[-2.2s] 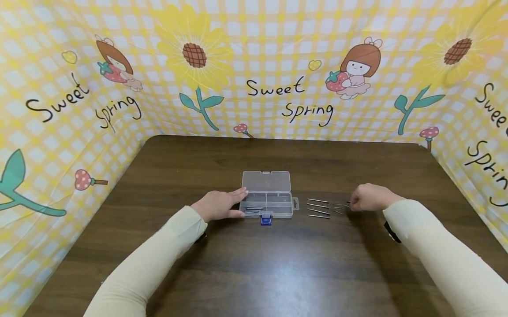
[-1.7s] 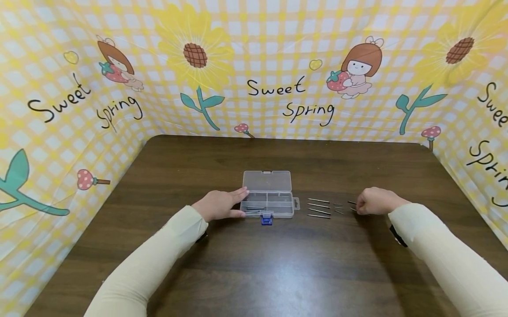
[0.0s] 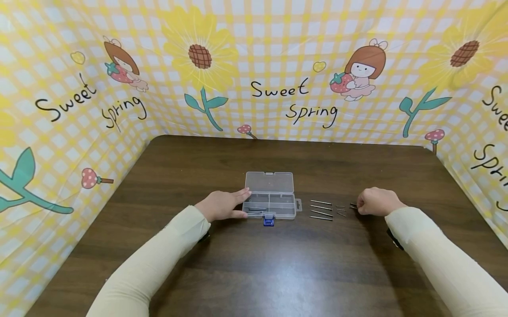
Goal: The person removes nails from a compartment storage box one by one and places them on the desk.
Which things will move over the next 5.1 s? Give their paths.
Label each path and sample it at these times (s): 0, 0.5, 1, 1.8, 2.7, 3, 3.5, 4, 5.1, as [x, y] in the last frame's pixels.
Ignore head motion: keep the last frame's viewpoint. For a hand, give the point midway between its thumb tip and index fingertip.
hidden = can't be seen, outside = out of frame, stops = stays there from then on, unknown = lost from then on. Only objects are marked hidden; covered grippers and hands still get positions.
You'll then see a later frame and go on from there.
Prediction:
right hand: [351, 211] [350, 211] [350, 211] [342, 206] [314, 199] [294, 196] [273, 197] [253, 204] [248, 211]

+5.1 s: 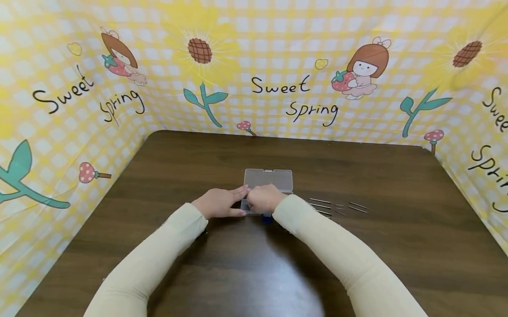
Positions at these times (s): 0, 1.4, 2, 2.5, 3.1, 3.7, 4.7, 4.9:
thin metal nail: hidden hidden [328, 203] [352, 208] [357, 210] stops
right hand: [247, 209] [281, 199] [323, 204] [346, 205] [355, 207] stops

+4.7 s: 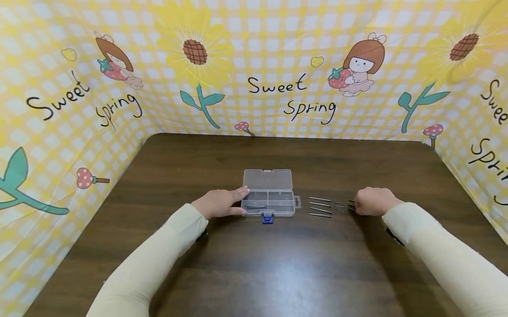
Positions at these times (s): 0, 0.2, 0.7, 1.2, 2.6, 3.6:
right hand: [354, 207] [355, 206] [334, 205] [310, 197] [245, 210] [247, 204]

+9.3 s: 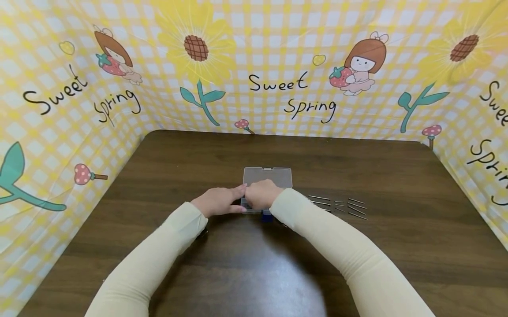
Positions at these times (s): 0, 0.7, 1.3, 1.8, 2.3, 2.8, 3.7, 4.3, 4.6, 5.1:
thin metal nail: hidden hidden hidden [362, 205] [362, 214] [355, 218] stops
right hand: [246, 203] [256, 199] [320, 195] [356, 200] [356, 211] [349, 216] [342, 211] [299, 195] [275, 193] [249, 203]

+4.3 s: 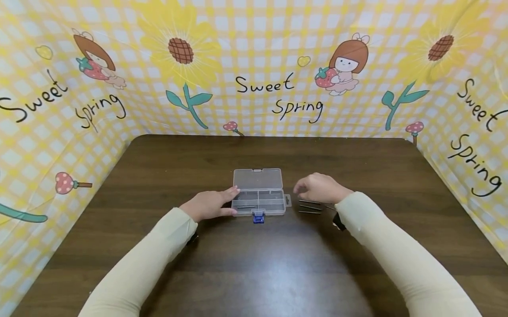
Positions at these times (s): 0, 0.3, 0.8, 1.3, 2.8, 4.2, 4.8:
right hand: [289, 195] [265, 194] [240, 205] [237, 208] [275, 195] [345, 212] [343, 219]

